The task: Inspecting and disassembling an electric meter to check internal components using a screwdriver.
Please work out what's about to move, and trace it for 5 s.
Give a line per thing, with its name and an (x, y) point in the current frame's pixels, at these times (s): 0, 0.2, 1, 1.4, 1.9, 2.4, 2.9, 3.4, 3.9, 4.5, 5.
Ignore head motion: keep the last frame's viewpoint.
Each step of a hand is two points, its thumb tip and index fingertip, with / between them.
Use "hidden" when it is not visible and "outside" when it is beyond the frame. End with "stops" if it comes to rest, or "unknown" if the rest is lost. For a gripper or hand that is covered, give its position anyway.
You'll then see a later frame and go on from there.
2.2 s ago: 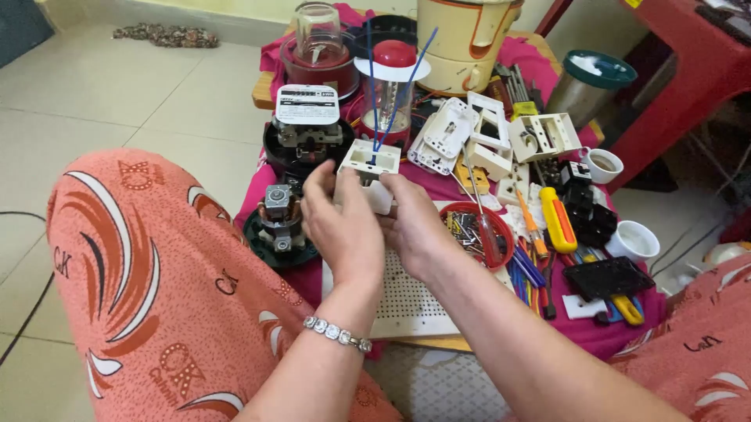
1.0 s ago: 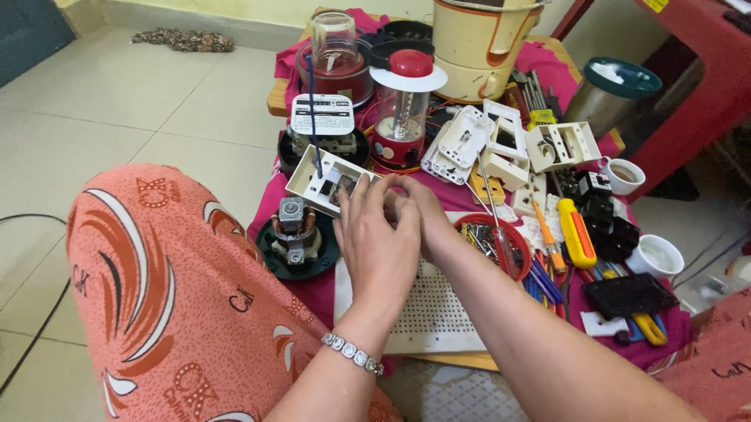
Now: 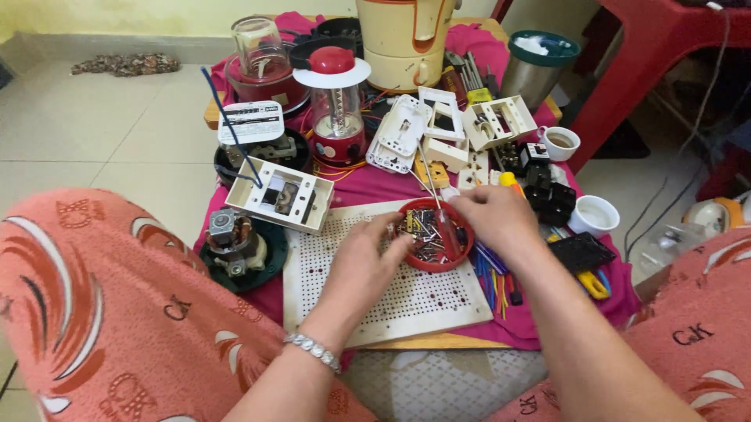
red bowl of screws: (432, 234) (431, 235) (407, 257) (410, 256) (416, 254) (415, 255) (416, 256) (416, 255) (405, 253) (393, 249) (393, 247)
red-handled screwdriver: (442, 216) (435, 208) (497, 189) (506, 196) (489, 214) (485, 219) (482, 222) (486, 220) (482, 215) (465, 218) (465, 218)
black rectangular terminal cover: (577, 253) (577, 253) (577, 253) (577, 253) (577, 253) (577, 253) (577, 253) (577, 253) (577, 253) (573, 262) (578, 269)
left hand: (411, 238)/(400, 215) (420, 245)/(413, 243) (392, 237)/(384, 237) (370, 247)/(385, 226) (381, 234)/(392, 220) (390, 238)/(388, 213) (393, 238)/(385, 207) (394, 239)/(386, 208) (366, 237)/(389, 211) (367, 232)/(371, 207) (374, 231)/(371, 207)
right hand: (454, 204)/(459, 203) (427, 223)/(443, 220) (497, 195)/(503, 186) (502, 203)/(508, 194) (493, 223)/(501, 214) (490, 222)/(488, 217) (486, 218)/(486, 211) (488, 216)/(485, 210) (479, 224)/(486, 212) (553, 243)/(564, 228) (595, 267)/(578, 257)

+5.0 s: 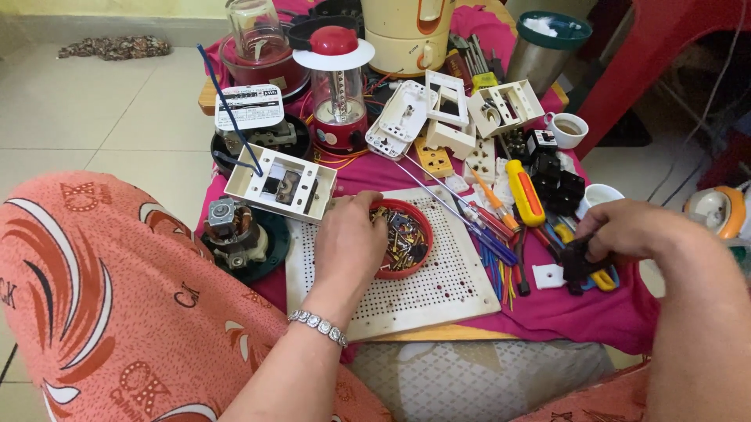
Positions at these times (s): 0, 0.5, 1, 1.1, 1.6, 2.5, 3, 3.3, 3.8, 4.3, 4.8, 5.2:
red bowl of screws: (397, 238) (396, 237) (398, 236) (396, 237) (393, 238) (388, 208) (407, 201) stops
black rectangular terminal cover: (583, 256) (535, 177) (486, 158) (488, 158) (481, 164) (479, 199) (451, 275) (443, 275) (442, 275) (446, 271) (447, 272) (434, 264)
left hand: (377, 222)/(373, 198) (377, 222)/(376, 198) (382, 222)/(381, 198) (379, 224)/(380, 199) (354, 230)/(362, 212) (358, 215)/(349, 187) (411, 303)/(401, 245) (409, 312)/(403, 260) (409, 310)/(398, 266) (415, 308)/(401, 263) (413, 309)/(402, 263) (397, 302)/(390, 258)
right hand: (599, 255)/(581, 245) (549, 189)/(541, 166) (501, 175)/(487, 150) (520, 173)/(502, 149) (484, 166)/(503, 160) (507, 240)/(499, 191) (502, 291)/(459, 251) (488, 304)/(464, 251) (487, 296)/(468, 255) (492, 291)/(472, 252) (494, 295)/(471, 253) (478, 289)/(460, 246)

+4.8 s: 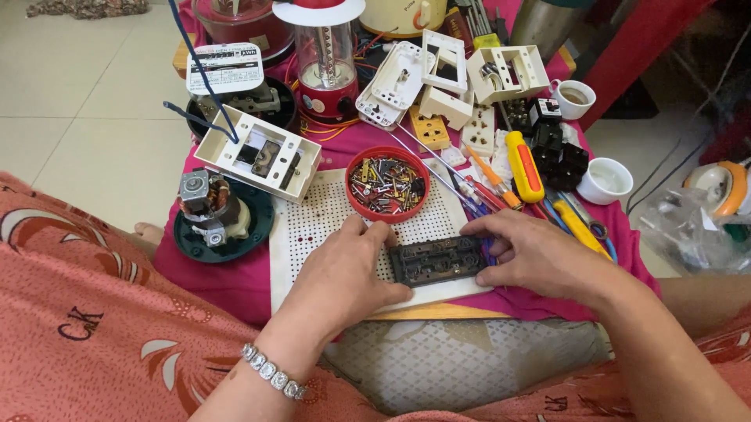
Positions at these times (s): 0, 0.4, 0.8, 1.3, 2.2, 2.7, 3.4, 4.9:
white switch box with blue wires: (259, 155) (259, 155) (259, 155) (259, 155) (259, 155) (281, 162) (293, 163) (322, 140)
black rectangular terminal cover: (437, 260) (423, 252) (427, 264) (427, 263) (420, 257) (429, 256) (484, 197) (489, 160)
left hand: (399, 298)/(389, 247) (382, 291)/(377, 242) (389, 303)/(380, 255) (384, 302)/(378, 248) (384, 271)/(388, 222) (356, 212)/(336, 192) (336, 212)/(332, 203) (336, 176)/(338, 179)
right hand: (488, 282)/(465, 237) (471, 276)/(453, 229) (478, 287)/(460, 243) (475, 286)/(454, 238) (438, 298)/(432, 236) (446, 292)/(433, 239) (495, 236)/(497, 188) (425, 163)/(431, 158)

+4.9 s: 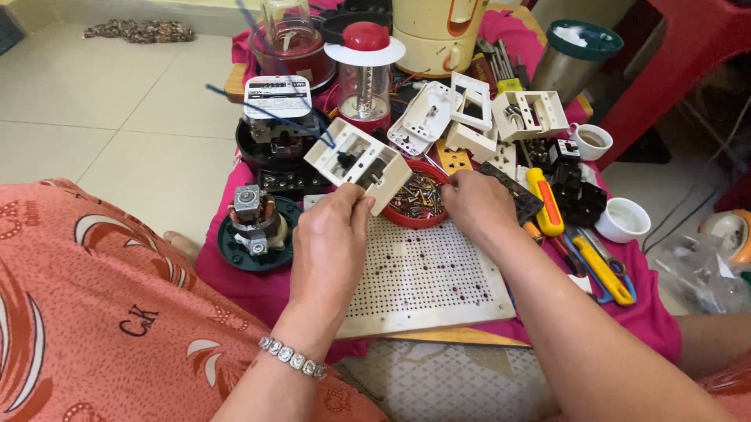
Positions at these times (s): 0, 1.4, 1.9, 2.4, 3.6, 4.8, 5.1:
white switch box with blue wires: (358, 164) (406, 181) (417, 167) (421, 111) (403, 76) stops
red bowl of screws: (417, 196) (524, 159) (515, 159) stops
electric meter with white faceplate: (282, 129) (282, 129) (282, 129) (282, 129) (275, 110) (298, 110) (325, 125)
left hand: (367, 198)/(367, 200) (395, 217)/(391, 212) (413, 202)/(415, 195) (378, 193)/(358, 127) (364, 205)/(362, 194) (366, 213)/(374, 204) (410, 247)/(417, 236)
right hand: (445, 190)/(450, 185) (569, 151)/(575, 154) (455, 188)/(444, 185) (450, 132)/(443, 140) (317, 135)/(334, 148) (364, 138)/(371, 157) (386, 154)/(393, 174)

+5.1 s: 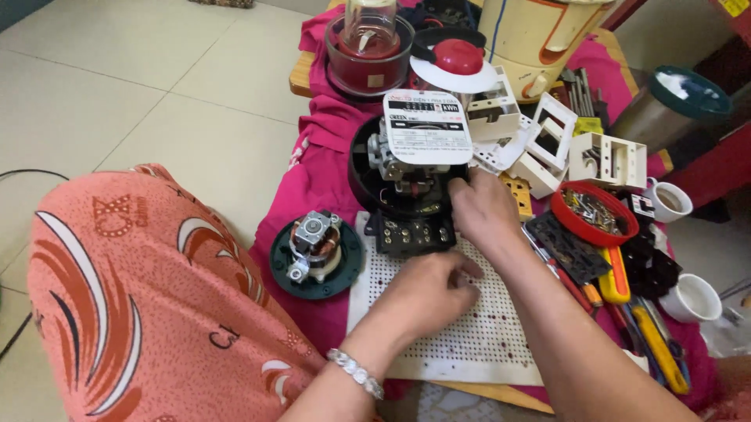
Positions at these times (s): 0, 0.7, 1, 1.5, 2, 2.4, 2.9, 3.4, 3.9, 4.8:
electric meter with white faceplate: (415, 162) (532, 286) (520, 308) (519, 301) (500, 313) (490, 305) (495, 306) (495, 307) (492, 306) (504, 340)
small metal hanger bracket: hidden hidden hidden hidden hidden hidden hidden hidden (611, 167) (517, 218)
left hand: (473, 299)/(478, 285) (433, 202)/(429, 192) (428, 206)/(436, 199) (440, 197)/(432, 190) (431, 230)/(419, 234) (433, 237)/(427, 240) (440, 233)/(431, 236) (438, 234)/(433, 240) (439, 233)/(440, 238) (457, 248)/(445, 269)
right hand: (456, 187)/(456, 206) (544, 281)/(546, 249) (525, 300)/(540, 262) (524, 289)/(534, 253) (521, 321)/(525, 294) (549, 288)/(543, 299) (622, 200)/(623, 196) (598, 207)/(600, 202) (622, 169)/(632, 165) (529, 221)/(524, 202)

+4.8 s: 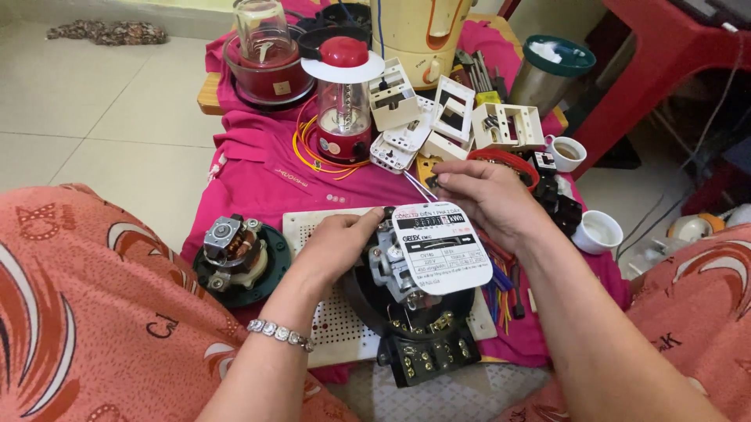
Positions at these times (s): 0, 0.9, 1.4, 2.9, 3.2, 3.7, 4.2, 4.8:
electric meter with white faceplate: (420, 275) (408, 262) (417, 236) (429, 263) stops
small metal hanger bracket: (433, 182) hidden hidden (420, 145) (413, 148) (411, 151) (412, 149) (412, 160)
left hand: (383, 216)/(381, 241) (363, 196)/(373, 207) (367, 174)/(358, 167) (386, 206)/(385, 178) (387, 206)/(387, 177) (387, 207)/(389, 174) (388, 201)/(396, 169) (389, 201)/(402, 170)
right hand: (442, 181)/(437, 167) (435, 218)/(425, 212) (459, 184)/(445, 184) (438, 140)/(428, 122) (431, 137)/(417, 125) (428, 140)/(414, 128) (430, 138)/(416, 128) (430, 158)/(412, 150)

